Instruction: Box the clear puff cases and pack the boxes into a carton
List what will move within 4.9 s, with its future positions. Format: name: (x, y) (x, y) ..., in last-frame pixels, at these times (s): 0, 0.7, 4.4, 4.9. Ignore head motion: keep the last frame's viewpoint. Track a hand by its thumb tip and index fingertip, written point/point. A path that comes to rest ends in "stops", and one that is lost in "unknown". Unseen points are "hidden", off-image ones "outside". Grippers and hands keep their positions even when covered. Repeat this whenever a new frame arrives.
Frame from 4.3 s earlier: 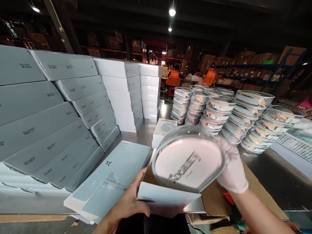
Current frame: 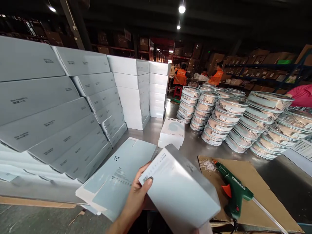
light blue product box: (179, 189) (174, 122) stops
light blue product box: (118, 175) (122, 172) (169, 216) (164, 222)
left hand: (148, 174)/(149, 162) (117, 157)/(109, 157) (157, 221)/(158, 199) outside/(152, 205)
right hand: (184, 207)/(185, 182) (174, 141)/(175, 129) unknown

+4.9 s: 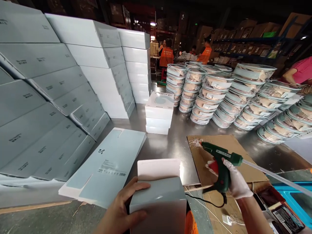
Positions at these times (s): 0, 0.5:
left hand: (140, 212)/(145, 185) (146, 208)/(145, 190)
right hand: (226, 159)/(219, 163) (180, 205)/(187, 162)

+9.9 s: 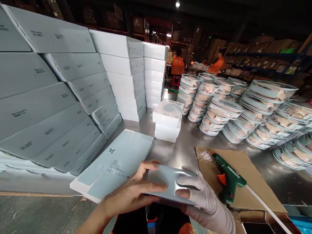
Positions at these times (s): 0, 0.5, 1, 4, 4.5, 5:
green hot glue gun: (229, 175) (229, 175) (229, 175) hidden (206, 201) (231, 177)
light blue product box: (171, 185) (183, 182) (168, 104) stops
light blue product box: (116, 166) (116, 166) (120, 166) (163, 201) (166, 201) (164, 206)
left hand: (158, 194)/(167, 190) (145, 165)/(147, 152) (119, 151)/(109, 149) (154, 208)/(158, 186) (154, 211)/(156, 189) (146, 225)/(152, 196)

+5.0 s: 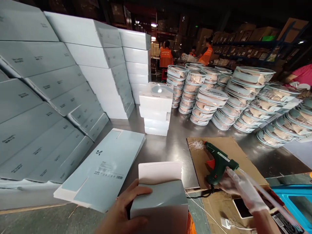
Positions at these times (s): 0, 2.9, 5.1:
green hot glue gun: (220, 161) (236, 176) hidden
light blue product box: (159, 197) (162, 175) (163, 163)
clear puff case: (213, 96) (200, 136) hidden
left hand: (141, 218)/(145, 190) (143, 186)/(149, 160) (161, 164)/(162, 152)
right hand: (226, 163)/(223, 167) (190, 102)/(187, 114) unknown

